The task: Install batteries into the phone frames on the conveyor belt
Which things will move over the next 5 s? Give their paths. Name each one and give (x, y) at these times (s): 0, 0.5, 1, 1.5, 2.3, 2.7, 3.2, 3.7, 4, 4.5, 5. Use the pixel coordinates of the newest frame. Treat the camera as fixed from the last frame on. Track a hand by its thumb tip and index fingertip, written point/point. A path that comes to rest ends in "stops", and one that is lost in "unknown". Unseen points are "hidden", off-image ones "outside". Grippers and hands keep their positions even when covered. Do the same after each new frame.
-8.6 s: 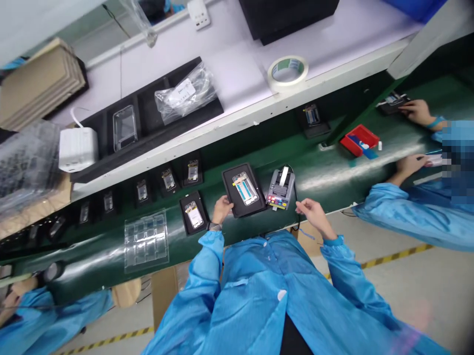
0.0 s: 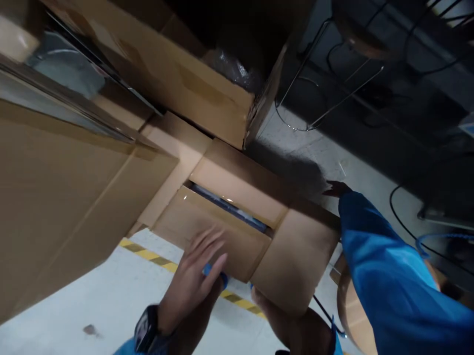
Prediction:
clear plastic compartment tray: (293, 176) (308, 173) (327, 170) (372, 322) (260, 267) (274, 296) (274, 300) (245, 322) (234, 315) (221, 270) (227, 231)
small cardboard box of plastic trays: (233, 212) (222, 214) (220, 224) (221, 224) (222, 218) (217, 221) (215, 210) (209, 230) (205, 228) (211, 212) (222, 211)
left hand: (217, 254)/(222, 243) (236, 255)/(229, 265) (223, 243)/(222, 246) (224, 216)/(227, 199) (185, 244)/(187, 247) (209, 265)/(221, 243) (224, 294)/(238, 264) (179, 331)/(202, 304) (177, 332)/(200, 306) (163, 331)/(174, 321) (212, 284)/(208, 296)

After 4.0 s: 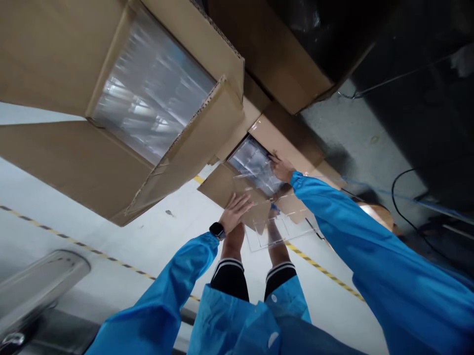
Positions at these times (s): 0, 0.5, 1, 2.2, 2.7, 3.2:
clear plastic compartment tray: (271, 209) (278, 184) (273, 170) (264, 157) (254, 164) hidden
small cardboard box of plastic trays: (257, 166) (275, 155) (272, 157) (265, 155) (257, 166) (273, 160)
left hand: (242, 209)/(254, 202) (247, 202)/(246, 203) (257, 196)/(254, 201) (255, 177)/(253, 185) (242, 200)/(235, 193) (263, 182)/(261, 179)
right hand: (275, 171)/(269, 169) (331, 116)/(319, 128) (323, 147)/(325, 142) (291, 161)/(291, 149) (270, 168)/(271, 160) (306, 191)/(311, 179)

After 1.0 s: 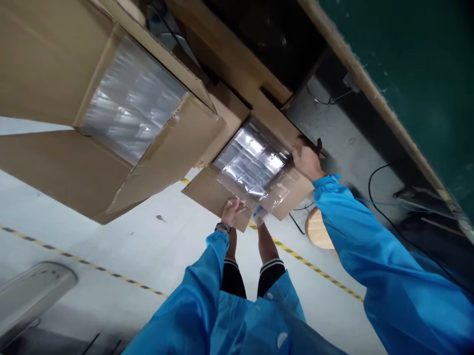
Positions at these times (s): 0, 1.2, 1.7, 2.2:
clear plastic compartment tray: (253, 173) (246, 162) (239, 169) hidden
small cardboard box of plastic trays: (252, 161) (247, 160) (241, 170) (254, 164)
left hand: (241, 198)/(238, 203) (240, 180)/(237, 188) (226, 202)/(220, 196) (246, 184)/(244, 182)
right hand: (294, 150)/(297, 146) (270, 164)/(270, 154) (253, 171)/(254, 164) (284, 191)/(289, 180)

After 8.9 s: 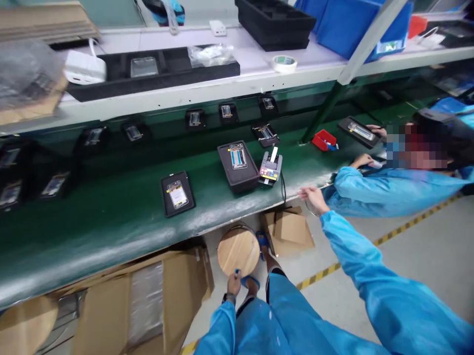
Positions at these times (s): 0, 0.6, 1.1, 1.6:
right hand: (302, 190)/(300, 190) (275, 141)/(278, 141) (287, 135)/(284, 137) (277, 149)/(279, 148)

